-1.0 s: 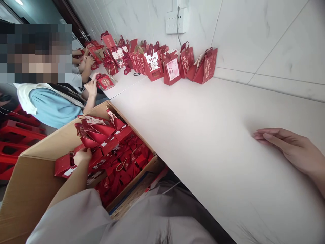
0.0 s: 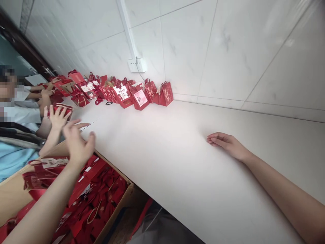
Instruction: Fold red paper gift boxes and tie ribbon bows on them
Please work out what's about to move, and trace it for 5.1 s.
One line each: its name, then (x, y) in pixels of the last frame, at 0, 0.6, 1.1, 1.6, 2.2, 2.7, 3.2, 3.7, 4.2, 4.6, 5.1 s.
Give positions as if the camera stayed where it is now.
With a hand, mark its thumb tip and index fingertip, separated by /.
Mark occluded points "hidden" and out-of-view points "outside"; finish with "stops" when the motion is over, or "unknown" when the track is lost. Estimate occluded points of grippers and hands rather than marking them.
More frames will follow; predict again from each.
red gift box with pink picture card: (140, 98) (140, 98) (139, 94) (142, 94) (141, 95) (156, 98) (210, 119) (212, 124) (223, 129) (228, 139) (223, 139)
right hand: (213, 138)/(208, 138) (212, 134)/(207, 135) (213, 131)/(208, 133) (212, 131)/(208, 133) (212, 131)/(207, 133) (212, 132)/(208, 133) (217, 128)/(218, 117) (227, 122)/(222, 123) (232, 119)/(230, 117) (234, 125)/(229, 130) (226, 127)/(230, 131)

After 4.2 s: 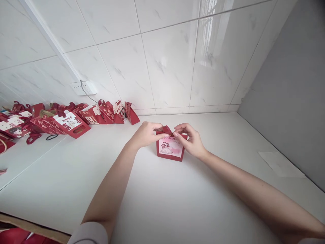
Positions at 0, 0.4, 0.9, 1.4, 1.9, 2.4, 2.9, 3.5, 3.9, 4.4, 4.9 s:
red gift box with pink picture card: (171, 146) (174, 156) (172, 156) (171, 155) (171, 156) (171, 156) (162, 142) (167, 134) (168, 132) (166, 137) (167, 137)
left hand: (168, 134)/(165, 136) (168, 143)/(161, 147) (171, 142)/(168, 144) (168, 143)/(160, 146) (170, 141)/(166, 144) (169, 140)/(165, 143) (155, 147)/(160, 138) (157, 139)/(160, 136) stops
right hand: (176, 133)/(176, 130) (178, 139)/(177, 143) (175, 142)/(179, 144) (176, 141)/(176, 145) (175, 140)/(175, 145) (173, 142)/(176, 144) (174, 150)/(171, 144) (177, 140)/(173, 136) (177, 151)/(181, 124) (176, 146)/(172, 139) (176, 147)/(172, 139)

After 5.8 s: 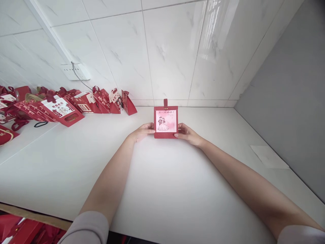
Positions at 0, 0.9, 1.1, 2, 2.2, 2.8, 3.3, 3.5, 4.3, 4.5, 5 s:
red gift box with pink picture card: (166, 122) (167, 124) (165, 122) (170, 123) (170, 123) (170, 124) (177, 121) (177, 122) (168, 121) (168, 121) (170, 119)
left hand: (155, 132)/(159, 126) (157, 131)/(160, 126) (156, 125)/(158, 121) (168, 128)/(167, 118) (168, 129)/(167, 117) (167, 129)/(167, 117) (175, 138)/(165, 113) (175, 138)/(166, 114) (163, 122)/(168, 118) (162, 122)/(168, 119) (160, 122)/(159, 120)
right hand: (176, 134)/(175, 129) (176, 130)/(174, 133) (176, 132)/(174, 133) (177, 128)/(177, 117) (177, 129)/(174, 120) (176, 130)/(172, 123) (183, 126)/(181, 123) (184, 125)/(183, 121) unknown

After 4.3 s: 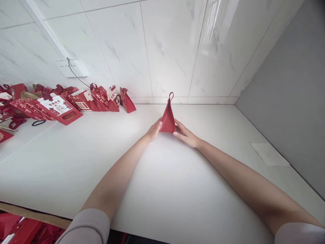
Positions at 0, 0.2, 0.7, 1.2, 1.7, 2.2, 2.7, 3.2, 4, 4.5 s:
left hand: (162, 120)/(167, 116) (161, 120)/(168, 117) (159, 120)/(158, 118) (161, 119)/(165, 118) (158, 117)/(165, 119) (163, 125)/(164, 118) (166, 130)/(164, 121) (167, 134)/(166, 122) unknown

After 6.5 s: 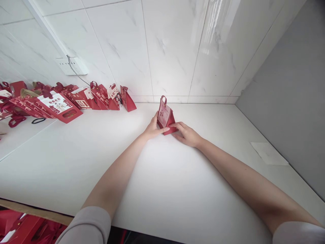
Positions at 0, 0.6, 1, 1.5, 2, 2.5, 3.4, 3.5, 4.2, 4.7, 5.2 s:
red gift box with pink picture card: (166, 119) (166, 119) (166, 118) (167, 119) (170, 132) (172, 136) (170, 138) (169, 139) (170, 140) (170, 141) (166, 132)
right hand: (176, 135)/(171, 127) (176, 135)/(171, 129) (175, 135)/(171, 129) (187, 120)/(182, 119) (177, 123)/(181, 107) (184, 124)/(182, 124) (178, 121)/(178, 120) (176, 126)/(172, 125) (176, 129)/(177, 129) (176, 129)/(178, 131) (172, 130)/(171, 126)

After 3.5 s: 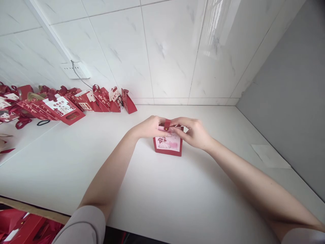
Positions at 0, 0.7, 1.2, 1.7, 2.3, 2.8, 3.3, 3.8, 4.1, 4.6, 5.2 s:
red gift box with pink picture card: (168, 142) (169, 143) (169, 143) (165, 134) (168, 142) (167, 143) (169, 134) (173, 125) (175, 121) (172, 132) (171, 125)
left hand: (172, 136)/(171, 132) (168, 124)/(169, 124) (158, 126)/(159, 126) (158, 124)/(157, 123) (165, 130)/(167, 130) (165, 129)/(167, 129) (166, 125)/(168, 126) (173, 124)/(170, 124) (175, 124)/(170, 125) (168, 123)/(167, 122) (166, 132)/(167, 124)
right hand: (174, 128)/(170, 128) (175, 131)/(175, 132) (174, 132)/(177, 133) (171, 132)/(170, 128) (172, 132)/(167, 130) (171, 131)/(170, 131) (174, 127)/(173, 127) (180, 127)/(176, 124) (181, 127)/(178, 127) (177, 126)/(178, 125) (174, 138)/(173, 123)

